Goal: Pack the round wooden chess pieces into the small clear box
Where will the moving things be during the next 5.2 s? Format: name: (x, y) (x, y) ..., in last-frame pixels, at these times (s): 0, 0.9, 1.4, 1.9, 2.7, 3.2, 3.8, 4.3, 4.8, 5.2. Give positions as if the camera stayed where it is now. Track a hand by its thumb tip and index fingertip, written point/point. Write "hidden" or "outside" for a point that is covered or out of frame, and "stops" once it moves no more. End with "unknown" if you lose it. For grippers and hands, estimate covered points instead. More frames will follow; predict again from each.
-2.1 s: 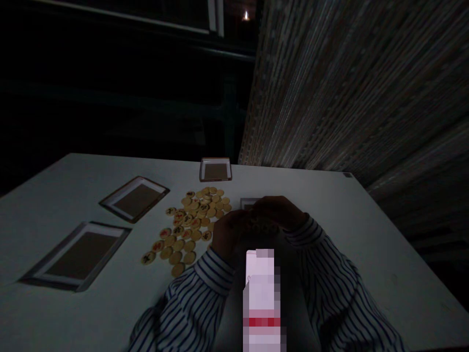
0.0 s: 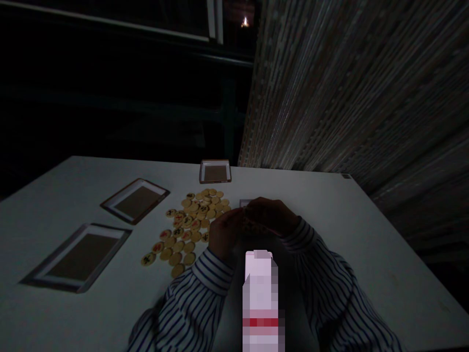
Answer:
right hand: (249, 218)/(247, 210) (251, 219)/(251, 218) (264, 220)/(262, 217) (264, 221)/(266, 220) (264, 221)/(265, 220) (265, 224)/(265, 223) (263, 222)/(263, 220) (257, 224)/(256, 222) (260, 219)/(257, 214) (276, 224)/(270, 211)

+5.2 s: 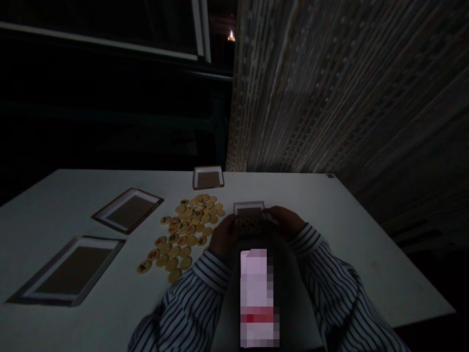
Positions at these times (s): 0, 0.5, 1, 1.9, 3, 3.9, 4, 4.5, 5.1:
left hand: (237, 226)/(239, 216) (238, 233)/(240, 223) (237, 234)/(238, 222) (237, 232)/(238, 222) (238, 233)/(239, 222) (238, 234)/(240, 223) (238, 233)/(239, 223) (251, 238)/(249, 226) (251, 238)/(250, 227)
right hand: (268, 223)/(263, 211) (268, 235)/(262, 223) (267, 225)/(264, 218) (255, 222)/(253, 221) (259, 224)/(256, 223) (259, 223)/(254, 220) (259, 223)/(254, 220) (265, 232)/(260, 229) (263, 232)/(258, 228)

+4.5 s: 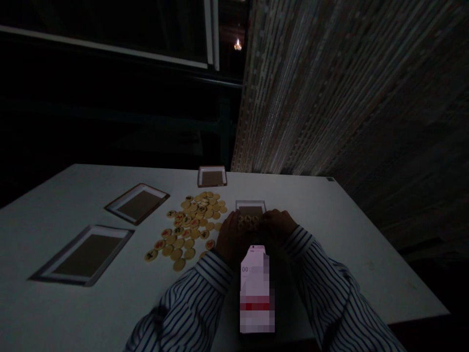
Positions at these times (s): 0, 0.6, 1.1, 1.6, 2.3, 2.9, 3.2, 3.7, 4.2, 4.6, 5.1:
left hand: (251, 234)/(250, 222) (251, 234)/(251, 223) (252, 235)/(252, 222) (253, 234)/(253, 224) (246, 229)/(244, 221) (242, 229)/(241, 219) (241, 228)/(241, 219) (241, 228)/(241, 219) (241, 228)/(241, 219) (242, 229)/(241, 219) (242, 230)/(240, 224)
right hand: (265, 229)/(260, 226) (263, 229)/(259, 225) (263, 228)/(258, 225) (262, 229)/(258, 226) (255, 224)/(252, 221) (250, 225)/(251, 225) (250, 225)/(251, 224) (251, 227)/(246, 225) (251, 227)/(247, 226) (251, 225)/(247, 222) (270, 229)/(266, 219)

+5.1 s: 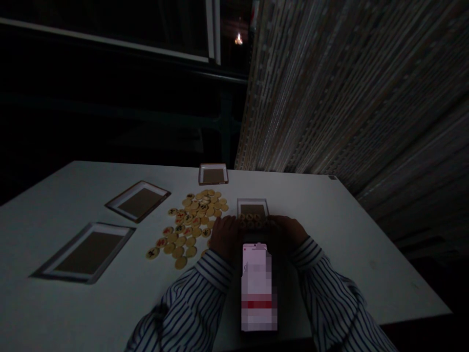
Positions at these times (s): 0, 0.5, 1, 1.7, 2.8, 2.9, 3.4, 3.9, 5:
round wooden chess piece: hidden hidden hidden hidden hidden hidden hidden (206, 225) (246, 216)
left hand: (243, 228)/(241, 222) (241, 229)/(242, 226) (240, 230)/(243, 226) (179, 219)/(180, 216) (174, 233)/(177, 229) (174, 233)/(177, 229) (174, 233)/(176, 229) (179, 232)/(181, 225) (245, 218)/(246, 214)
right hand: (271, 228)/(267, 218) (271, 229)/(268, 224) (273, 231)/(269, 226) (277, 222)/(275, 222) (205, 235)/(205, 231) (202, 233)/(196, 229) (199, 232)/(194, 228) (206, 230)/(209, 225) (250, 222)/(245, 216)

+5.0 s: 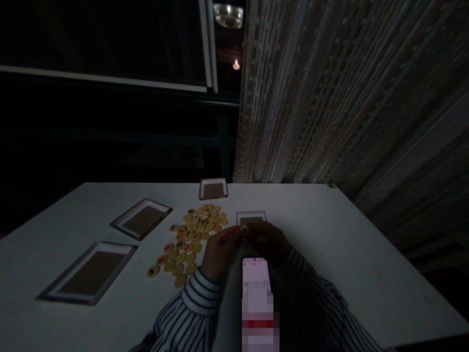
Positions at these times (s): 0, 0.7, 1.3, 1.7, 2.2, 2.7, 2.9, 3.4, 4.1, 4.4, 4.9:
right hand: (247, 236)/(243, 230) (256, 233)/(252, 227) (255, 236)/(250, 227) (255, 236)/(251, 227) (255, 236)/(249, 226) (252, 234)/(249, 229) (257, 229)/(254, 225) (269, 230)/(265, 222) stops

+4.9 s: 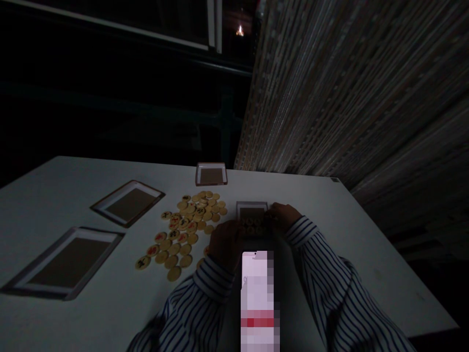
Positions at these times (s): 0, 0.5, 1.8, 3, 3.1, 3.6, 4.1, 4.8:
left hand: (240, 229)/(241, 222) (240, 230)/(241, 224) (241, 229)/(241, 224) (241, 229)/(241, 225) (241, 229)/(241, 226) (239, 233)/(240, 228) (237, 240)/(238, 235) (239, 243)/(241, 237)
right hand: (268, 220)/(265, 218) (269, 219)/(267, 220) (269, 220)/(267, 221) (270, 220)/(268, 221) (270, 220)/(268, 221) (277, 228)/(271, 219) (276, 238)/(271, 227) (276, 238)/(270, 231)

